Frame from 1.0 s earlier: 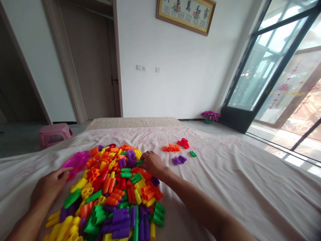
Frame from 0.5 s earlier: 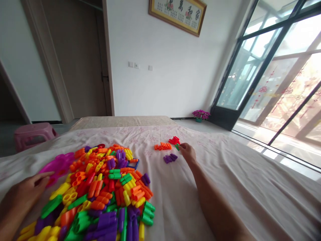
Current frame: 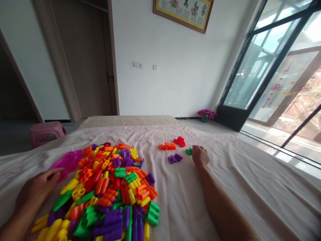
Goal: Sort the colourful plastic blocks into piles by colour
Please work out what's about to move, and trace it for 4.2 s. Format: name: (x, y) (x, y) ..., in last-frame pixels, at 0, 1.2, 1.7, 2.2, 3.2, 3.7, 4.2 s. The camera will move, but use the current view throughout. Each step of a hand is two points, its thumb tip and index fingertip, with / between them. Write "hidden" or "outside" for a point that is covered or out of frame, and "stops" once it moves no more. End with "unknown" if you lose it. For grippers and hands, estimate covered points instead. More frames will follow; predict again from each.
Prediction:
green plastic block: (120, 173) (178, 144) (197, 150) (194, 150) (194, 150) hidden hidden
green plastic block: (131, 178) (131, 178) (131, 178) (131, 178) (147, 154) (191, 148) (191, 150)
right hand: (194, 146)/(192, 147) (180, 143)/(179, 142) (200, 148)/(197, 153) (199, 149)/(198, 150) (148, 158)/(146, 152) (194, 149)/(194, 146) (153, 187)/(150, 182)

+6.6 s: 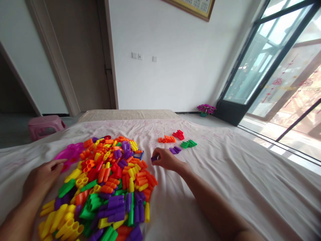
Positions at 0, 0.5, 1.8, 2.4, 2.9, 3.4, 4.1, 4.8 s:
purple double-tube block: (135, 234) (135, 234) (135, 234) (168, 169) (177, 149) (176, 156) hidden hidden
heap of mixed colourful blocks: (104, 184) (104, 184) (97, 165) (101, 166) (97, 168) stops
orange plastic block: hidden hidden hidden hidden (145, 162) (145, 162) (149, 164) (152, 160)
left hand: (64, 162)/(64, 162) (60, 160)/(58, 155) (114, 194)/(125, 171) (116, 171)/(121, 167) (41, 173)/(47, 167) (45, 169)/(53, 166) (50, 169)/(54, 168) (52, 169)/(54, 169)
right hand: (155, 162)/(153, 157) (167, 150)/(167, 145) (125, 180)/(126, 149) (167, 147)/(164, 140) (173, 147)/(174, 142) (169, 152)/(170, 146) (151, 166)/(146, 160) (151, 164)/(150, 155)

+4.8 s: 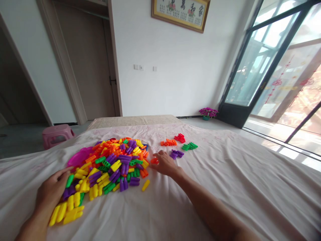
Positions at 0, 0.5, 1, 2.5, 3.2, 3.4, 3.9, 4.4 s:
orange plastic block: (155, 161) (161, 140) (163, 141) (163, 141) hidden hidden hidden hidden
orange plastic block: hidden (144, 155) (144, 155) (147, 156) (166, 136) (164, 138) stops
orange plastic block: hidden (146, 164) (146, 164) (146, 164) (146, 164) (146, 164) (146, 161) (161, 145)
right hand: (154, 164)/(153, 157) (165, 142)/(159, 137) (151, 152)/(149, 147) (154, 153)/(145, 149) (165, 138)/(166, 134) (165, 139)/(165, 135) (147, 166)/(140, 159) (164, 149)/(160, 143)

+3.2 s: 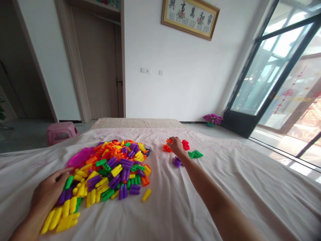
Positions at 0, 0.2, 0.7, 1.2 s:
orange plastic block: (147, 170) (147, 170) (148, 167) (164, 151)
right hand: (169, 143)/(170, 140) (169, 144)/(169, 140) (149, 173)/(142, 165) (167, 155)/(163, 149)

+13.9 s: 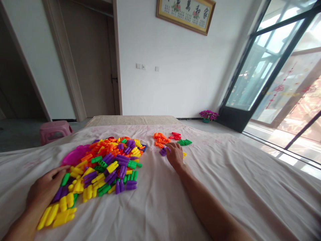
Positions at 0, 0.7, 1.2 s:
right hand: (166, 149)/(164, 146) (139, 156)/(139, 155) (158, 153)/(156, 152)

